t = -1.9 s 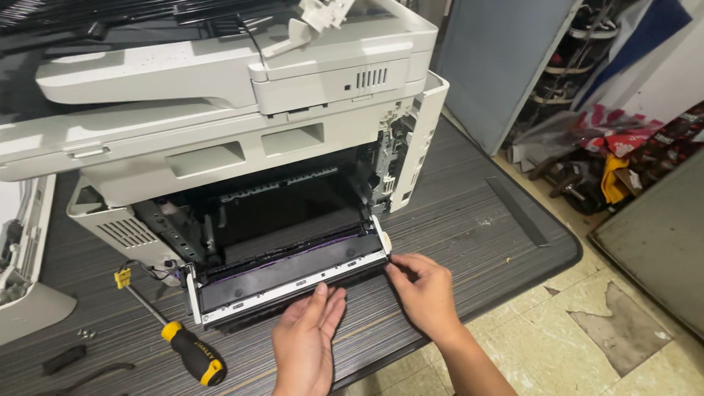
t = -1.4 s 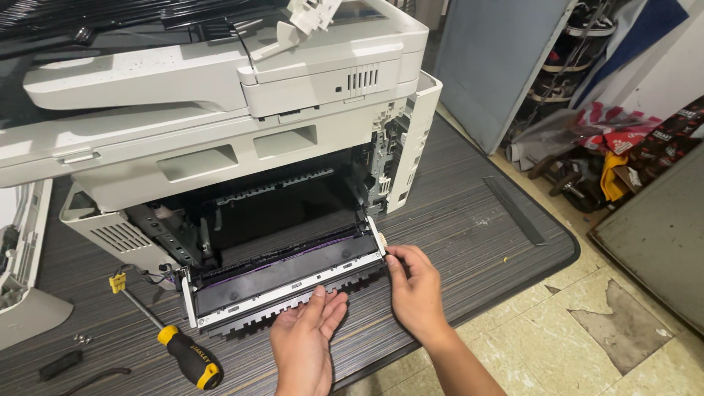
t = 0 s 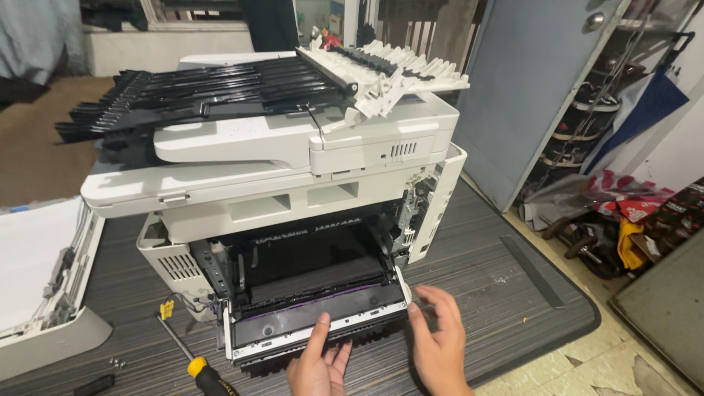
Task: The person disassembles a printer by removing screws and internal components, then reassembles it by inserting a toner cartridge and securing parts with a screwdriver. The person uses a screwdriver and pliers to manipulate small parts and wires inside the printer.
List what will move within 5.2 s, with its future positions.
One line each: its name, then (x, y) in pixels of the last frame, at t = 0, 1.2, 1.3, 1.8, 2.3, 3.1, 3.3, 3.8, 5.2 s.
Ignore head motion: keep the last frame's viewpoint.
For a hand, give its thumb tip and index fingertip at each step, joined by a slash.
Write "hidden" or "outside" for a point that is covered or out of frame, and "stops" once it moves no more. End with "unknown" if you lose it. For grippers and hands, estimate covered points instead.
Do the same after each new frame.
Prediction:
black printer fuser unit: (319, 321) (314, 326) (313, 325) (365, 364) (380, 345) (313, 277) (312, 271) (308, 262) (303, 249)
left hand: (326, 319)/(323, 320) (324, 317)/(320, 316) (323, 319)/(319, 316) (382, 370)/(384, 346) (379, 367)/(388, 360) (216, 325)/(216, 306) (223, 318)/(224, 300) (223, 310)/(215, 301) (238, 299)/(253, 290)
right hand: (412, 308)/(417, 293) (381, 304)/(386, 284) (380, 304)/(386, 284) (428, 325)/(437, 305) (408, 369)/(396, 351) (321, 263)/(316, 263) (317, 257)/(313, 259) (313, 244)/(308, 250) (310, 236)/(305, 237)

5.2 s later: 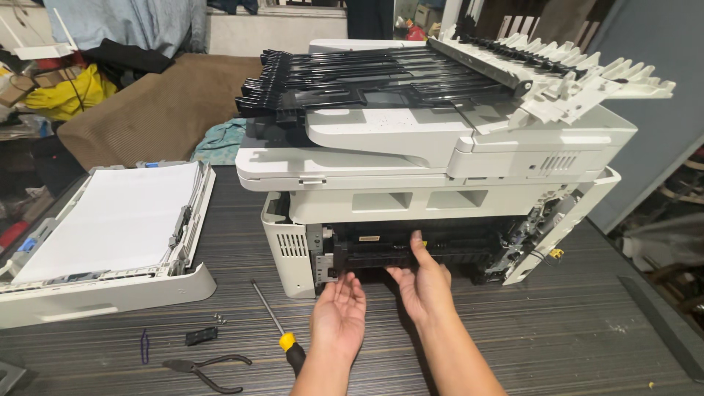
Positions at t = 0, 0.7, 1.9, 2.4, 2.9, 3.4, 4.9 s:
left hand: (330, 281)/(344, 276) (334, 277)/(339, 276) (333, 278)/(340, 278) (334, 277)/(341, 277) (336, 286)/(342, 276) (197, 307)/(193, 293) (432, 265)/(449, 246)
right hand: (417, 234)/(407, 233) (402, 245)/(408, 236) (402, 242)/(411, 237) (402, 242)/(411, 238) (405, 243)/(404, 254) (295, 357)/(309, 340) (512, 252)/(528, 240)

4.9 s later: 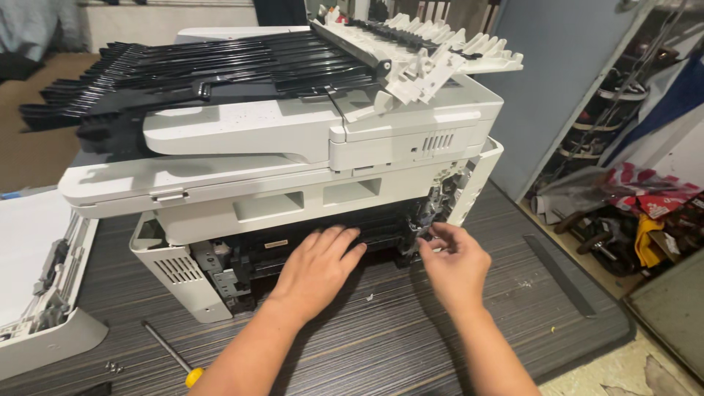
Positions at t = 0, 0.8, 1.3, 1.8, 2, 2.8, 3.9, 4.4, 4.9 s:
yellow and black screwdriver: (195, 377) (195, 377) (195, 377) (195, 383) (201, 374) (312, 370) (292, 378) (277, 376) (274, 375)
small silver screw: (118, 369) (118, 369) (118, 369) (118, 367) (118, 367) (191, 298) (231, 282) (228, 277) (223, 283)
left hand: (344, 265)/(360, 243) (338, 268)/(359, 242) (275, 316)/(287, 287) (98, 379)/(101, 367) (107, 380)/(116, 361) (170, 309)/(187, 297) (223, 281)/(238, 282) (224, 278)/(238, 280) (224, 289)/(235, 280)
right hand: (421, 238)/(435, 225) (421, 250)/(428, 232) (338, 294)/(346, 278) outside/(196, 379) outside/(197, 375) outside/(312, 373) outside outside outside

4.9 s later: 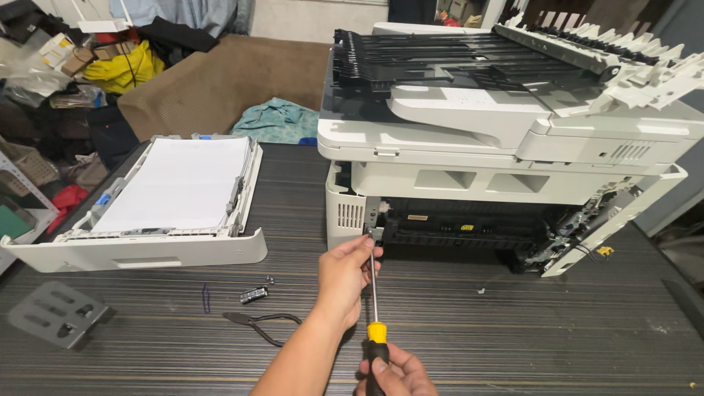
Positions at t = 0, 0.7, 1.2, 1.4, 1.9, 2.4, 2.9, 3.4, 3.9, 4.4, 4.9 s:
yellow and black screwdriver: (377, 332) (377, 329) (385, 332) (387, 326) (382, 324) (377, 327) (382, 328) (425, 326) (405, 337) (406, 337) (509, 355)
small silver screw: (371, 238) (372, 234) (374, 236) (373, 235) (371, 236) (371, 236) (364, 288) (357, 350) outside (415, 331) (478, 244)
left hand: (369, 243)/(375, 238) (372, 254)/(380, 251) (384, 253)/(378, 254) (378, 262)/(382, 256) (377, 256)/(382, 259) (375, 256)/(366, 237) (367, 254)/(367, 242) (379, 330)/(393, 308) (349, 345)/(354, 338) (363, 359)/(364, 357) (471, 237)/(477, 239)
right hand: (381, 358)/(382, 351) (394, 361)/(364, 343) (400, 348)/(365, 353) (409, 351)/(372, 357) (400, 346)/(363, 352) (393, 342)/(363, 346) (393, 342)/(371, 348) (424, 342)/(418, 348) (399, 358)/(405, 348) (401, 359)/(405, 348) (515, 384)/(521, 363)

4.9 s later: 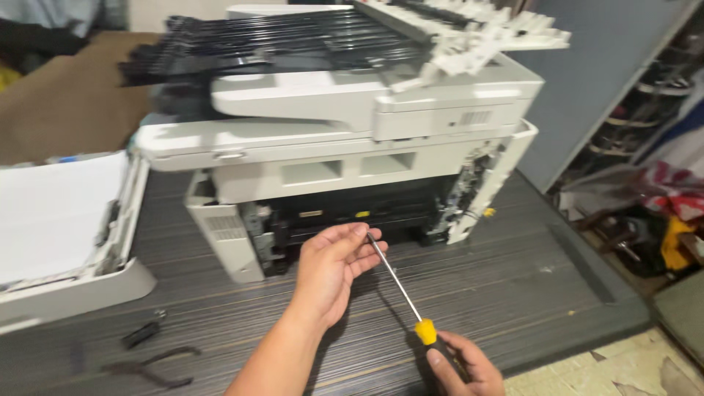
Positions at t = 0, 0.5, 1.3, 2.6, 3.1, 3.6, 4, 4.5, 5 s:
yellow and black screwdriver: (426, 331) (488, 334) (480, 305) (495, 284) (496, 286) (501, 283) (504, 276) stops
small silver screw: (367, 232) (440, 229) (452, 210) hidden (456, 209) (460, 209) (460, 205) (467, 210) (466, 211)
left hand: (358, 227)/(368, 227) (435, 225)/(445, 227) (446, 209)/(452, 211) (470, 217)/(470, 224) (483, 232)/(479, 230) (485, 231)/(485, 237) stops
right hand: (435, 356)/(439, 335) (497, 358)/(499, 338) (491, 335)/(487, 319) (495, 341)/(536, 311) (531, 311)/(528, 301) (512, 317)/(514, 306) (530, 303)/(515, 303) (524, 299)/(508, 305) (529, 299)/(513, 308)

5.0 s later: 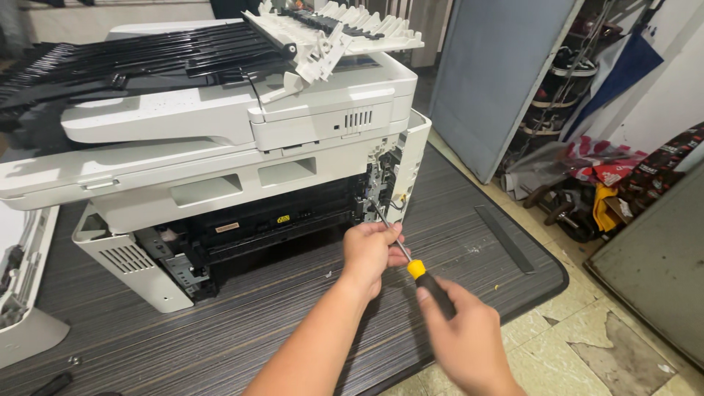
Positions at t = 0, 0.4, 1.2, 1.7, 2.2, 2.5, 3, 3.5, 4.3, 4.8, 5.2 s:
yellow and black screwdriver: (417, 270) (414, 268) (415, 270) (413, 274) (414, 270) (419, 269) (212, 359) (209, 366) (230, 360) (229, 360) (226, 366)
small silver screw: (75, 360) (75, 360) (75, 360) (75, 360) (75, 360) (73, 359) (69, 357) (66, 356) (59, 331) hidden hidden
left hand: (397, 224)/(399, 231) (394, 222)/(398, 228) (394, 221)/(393, 228) (392, 218)/(393, 227) (390, 217)/(395, 228) (377, 235)/(377, 233) (91, 327)/(91, 319) (68, 353)/(71, 349) (66, 330)/(77, 322) (72, 340)/(74, 319) (62, 365)/(50, 323)
right hand: (436, 287)/(429, 298) (442, 288)/(415, 301) (442, 290)/(421, 297) (445, 293)/(427, 297) (428, 293)/(425, 296) (441, 291)/(424, 320) (231, 384)/(234, 375) (226, 388)/(229, 377) (243, 379)/(249, 372) (243, 378)/(249, 371) (240, 384)/(248, 376)

